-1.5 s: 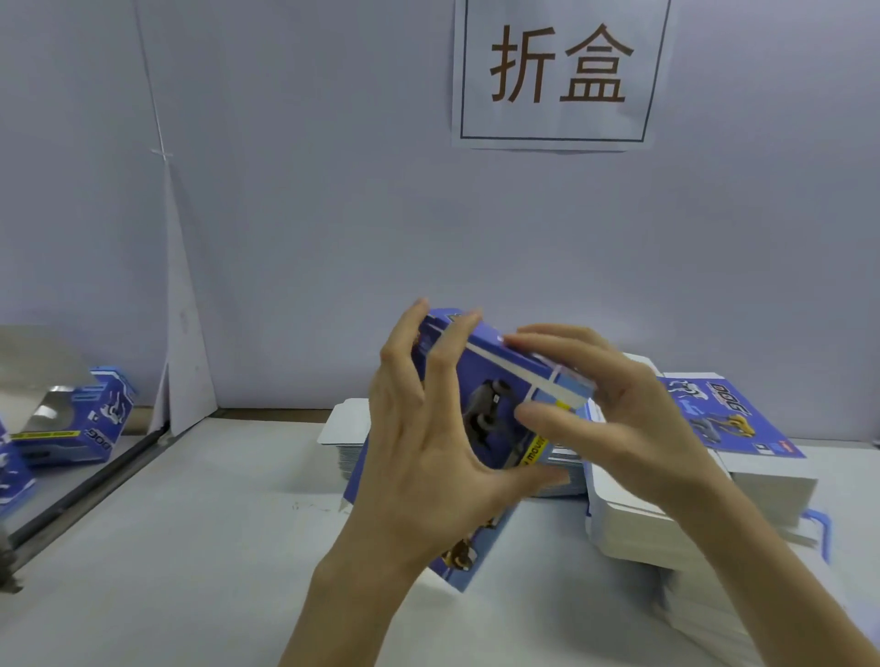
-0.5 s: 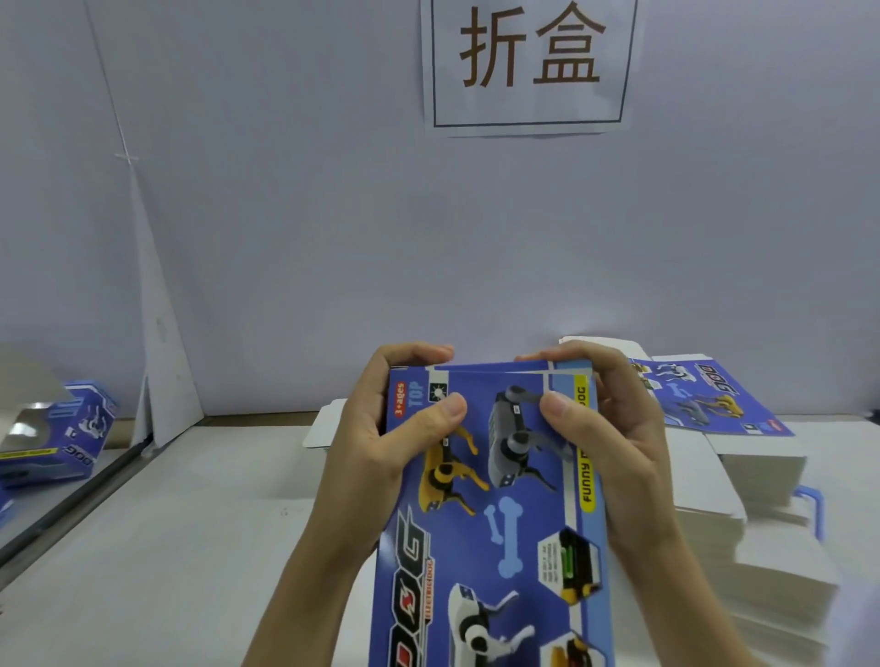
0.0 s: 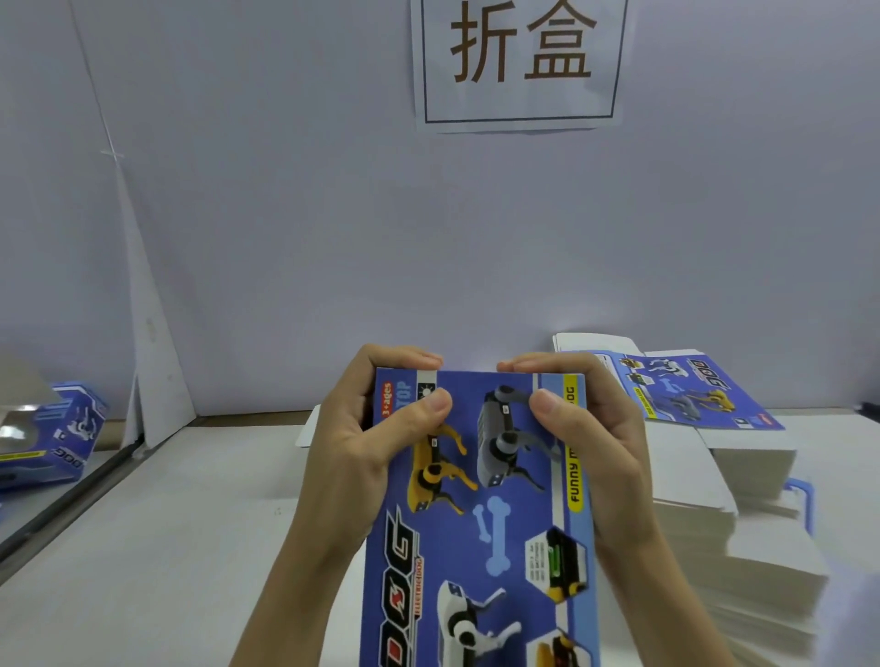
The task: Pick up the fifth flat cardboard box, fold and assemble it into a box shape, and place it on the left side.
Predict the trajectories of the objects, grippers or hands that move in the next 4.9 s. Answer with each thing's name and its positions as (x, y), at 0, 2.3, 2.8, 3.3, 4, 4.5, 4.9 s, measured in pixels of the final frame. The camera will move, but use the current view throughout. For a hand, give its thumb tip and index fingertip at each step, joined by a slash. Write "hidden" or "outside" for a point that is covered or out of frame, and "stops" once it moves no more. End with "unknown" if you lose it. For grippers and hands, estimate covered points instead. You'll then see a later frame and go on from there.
blue robot dog cardboard box: (480, 523) (460, 434) (479, 410) (495, 389) (495, 383) (483, 372) (479, 392)
left hand: (440, 398)/(432, 375) (374, 458)/(390, 322) unknown
right hand: (529, 395)/(519, 369) (526, 460)/(516, 344) unknown

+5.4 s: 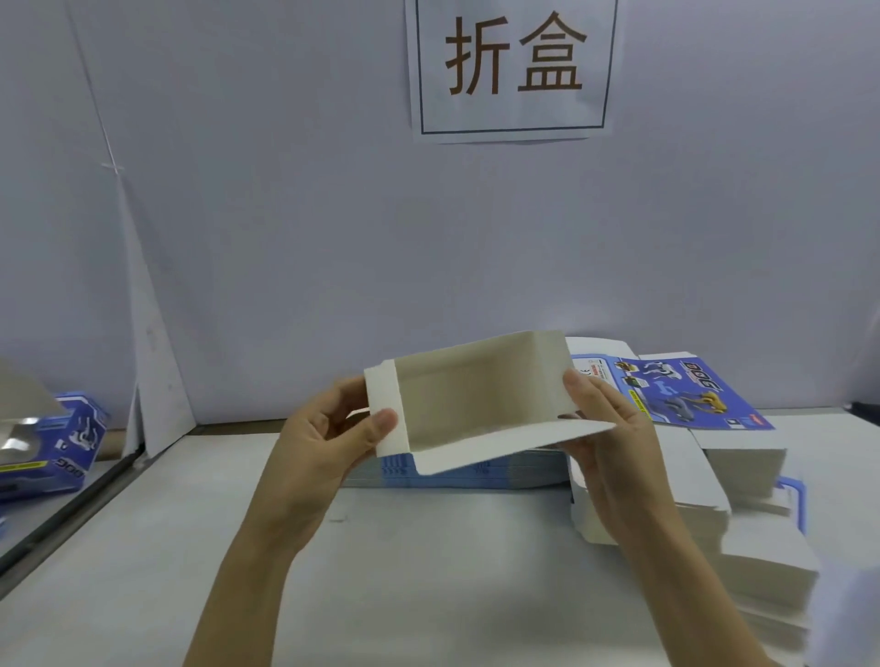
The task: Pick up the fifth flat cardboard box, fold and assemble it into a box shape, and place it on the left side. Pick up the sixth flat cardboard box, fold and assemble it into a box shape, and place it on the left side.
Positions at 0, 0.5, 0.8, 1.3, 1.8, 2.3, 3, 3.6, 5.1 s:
blue robot dog cardboard box: (478, 399) (487, 397) (478, 376) (422, 340) (427, 331) (421, 345) (455, 403) (398, 451) hidden
blue robot dog cardboard box: (450, 406) (450, 406) (450, 406) hidden hidden hidden hidden hidden (405, 426)
left hand: (387, 411)/(391, 374) (392, 407)/(414, 387) (473, 429)/(498, 428) (443, 423)/(461, 386) (456, 425)/(468, 381) (455, 429)/(451, 383) (373, 368)/(414, 409) (303, 522)/(300, 431) (386, 488)/(408, 441)
right hand: (559, 378)/(544, 381) (579, 369)/(555, 375) (582, 365)/(556, 371) (465, 487)/(466, 464) (468, 478)/(475, 466) (487, 435)/(480, 420) (571, 371)/(552, 381) (572, 377)/(557, 371) (447, 481)/(422, 460)

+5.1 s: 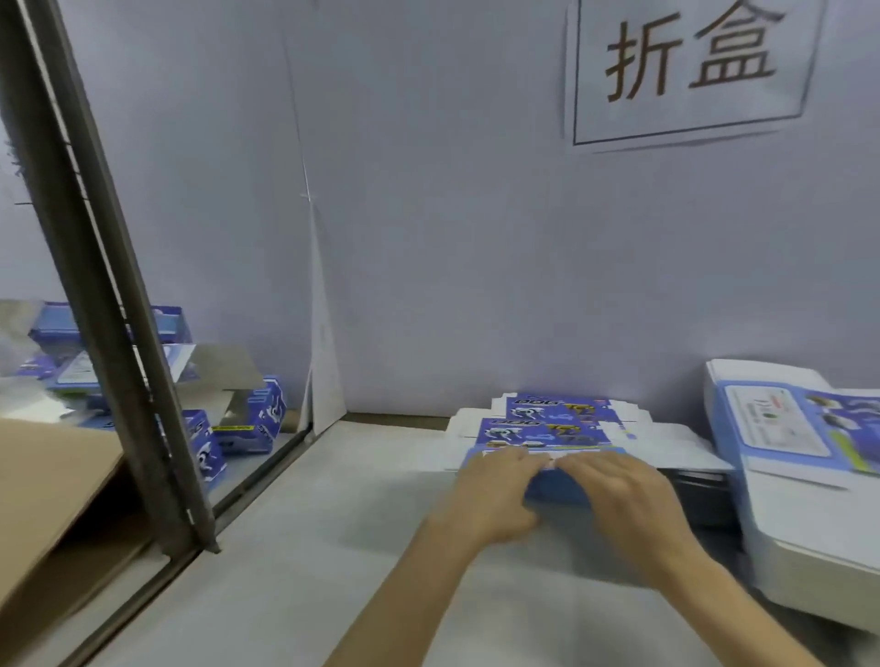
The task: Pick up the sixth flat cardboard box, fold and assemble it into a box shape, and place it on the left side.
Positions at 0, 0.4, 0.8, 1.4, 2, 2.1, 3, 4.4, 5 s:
blue robot dog cardboard box: (557, 437) (584, 369) (586, 416) (586, 495) (609, 517) (602, 517) (593, 487) (608, 444) (618, 449)
left hand: (529, 496)/(551, 453) (506, 351)/(514, 359) (615, 428)/(542, 367) (547, 465)/(547, 443) (569, 467)/(559, 437) (571, 474)/(565, 442) (580, 515)/(559, 484) (525, 413)/(538, 415) (539, 415)/(539, 407)
right hand: (593, 500)/(568, 474) (701, 389)/(750, 330) (658, 427)/(661, 393) (648, 439)/(645, 369) (569, 383)/(648, 407) (565, 402)/(640, 403) (616, 355)/(617, 350) (696, 430)/(657, 438) (702, 437)/(670, 433)

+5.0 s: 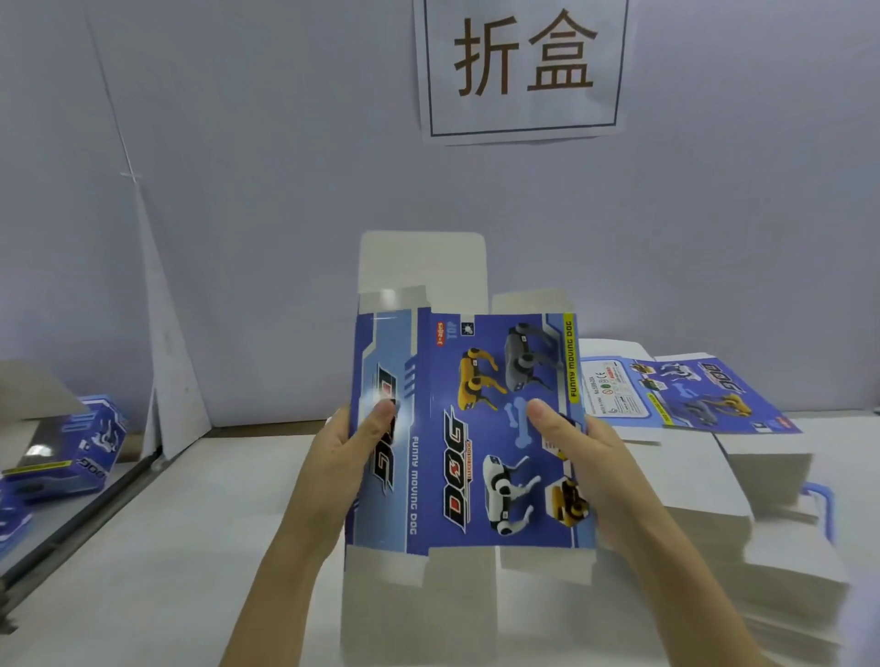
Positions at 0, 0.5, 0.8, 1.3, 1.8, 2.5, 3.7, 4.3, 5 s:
blue robot dog cardboard box: (467, 433) (476, 427) (477, 435) (485, 467) (482, 478) (482, 481) (480, 462) (474, 455) (491, 461)
left hand: (389, 409)/(395, 400) (434, 490)/(414, 378) (445, 466)/(420, 376) (450, 446)/(400, 363) (446, 447)/(426, 380) (445, 445)/(429, 388) (551, 463)/(446, 406) (533, 462)/(440, 404) (562, 496)/(475, 413)
right hand: (533, 413)/(516, 412) (507, 450)/(502, 390) (524, 417)/(510, 371) (515, 434)/(554, 325) (517, 449)/(531, 372) (513, 449)/(531, 376) (480, 474)/(500, 383) (504, 489)/(506, 352) (540, 274)/(537, 231)

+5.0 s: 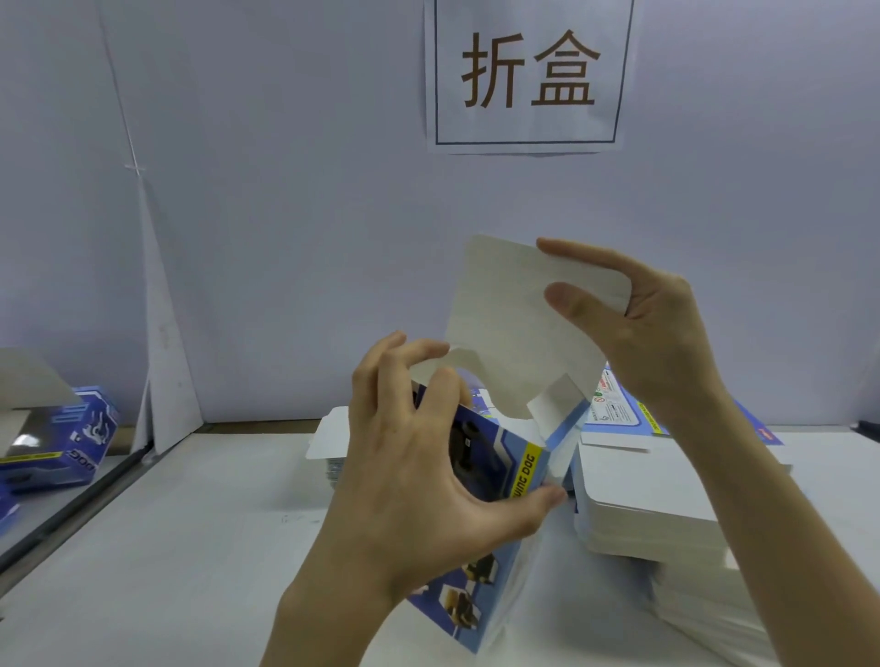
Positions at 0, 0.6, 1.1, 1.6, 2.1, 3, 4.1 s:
blue robot dog cardboard box: (492, 461) (504, 455) (497, 456) (473, 441) (480, 449) (440, 463) (479, 515)
left hand: (560, 495)/(477, 415) (571, 490)/(484, 409) (556, 481)/(466, 411) (539, 470)/(453, 405) (548, 479)/(461, 407) (543, 465)/(462, 377) (433, 424)/(430, 382)
right hand: (543, 284)/(543, 243) (544, 248)/(531, 269) (521, 279)/(510, 299) (495, 404)/(488, 361) (528, 325)/(493, 344) (496, 388)/(456, 356) (541, 396)/(532, 393)

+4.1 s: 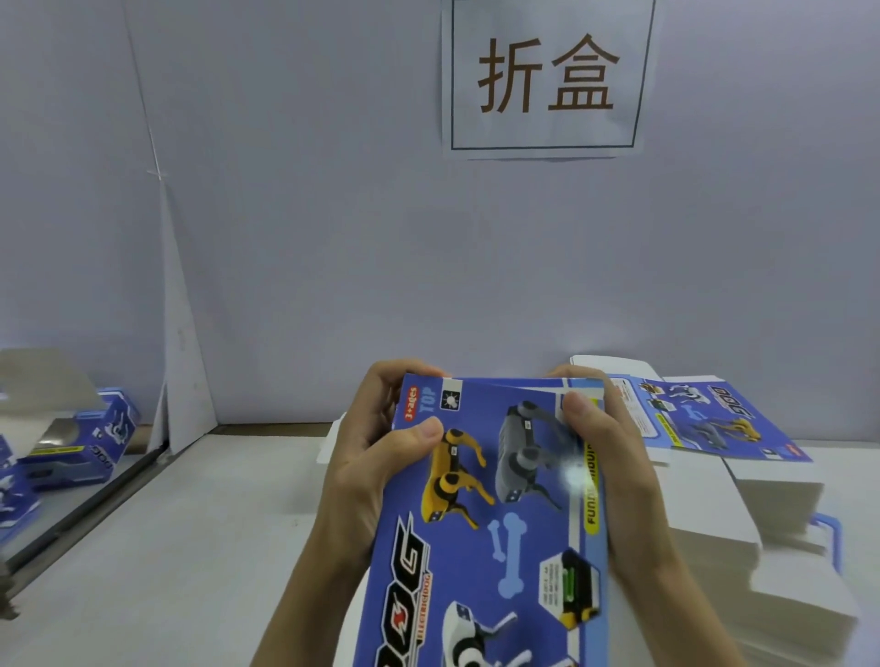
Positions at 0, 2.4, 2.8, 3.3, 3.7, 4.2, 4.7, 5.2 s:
blue robot dog cardboard box: (491, 529) (468, 404) (493, 385) (488, 384) (472, 369) (509, 398) (513, 416) (494, 411)
left hand: (445, 434)/(443, 391) (352, 401)/(392, 397) (388, 391)/(429, 403) (388, 387)/(398, 384) (426, 401)/(428, 377) (422, 404)/(425, 391) (427, 401)/(434, 361) (410, 400)/(418, 386)
right hand: (557, 407)/(548, 404) (495, 428)/(498, 403) (549, 409)/(522, 386) (540, 405)/(524, 389) (520, 421)/(545, 364) (591, 406)/(569, 395) (580, 412)/(578, 384) (591, 398)/(558, 383)

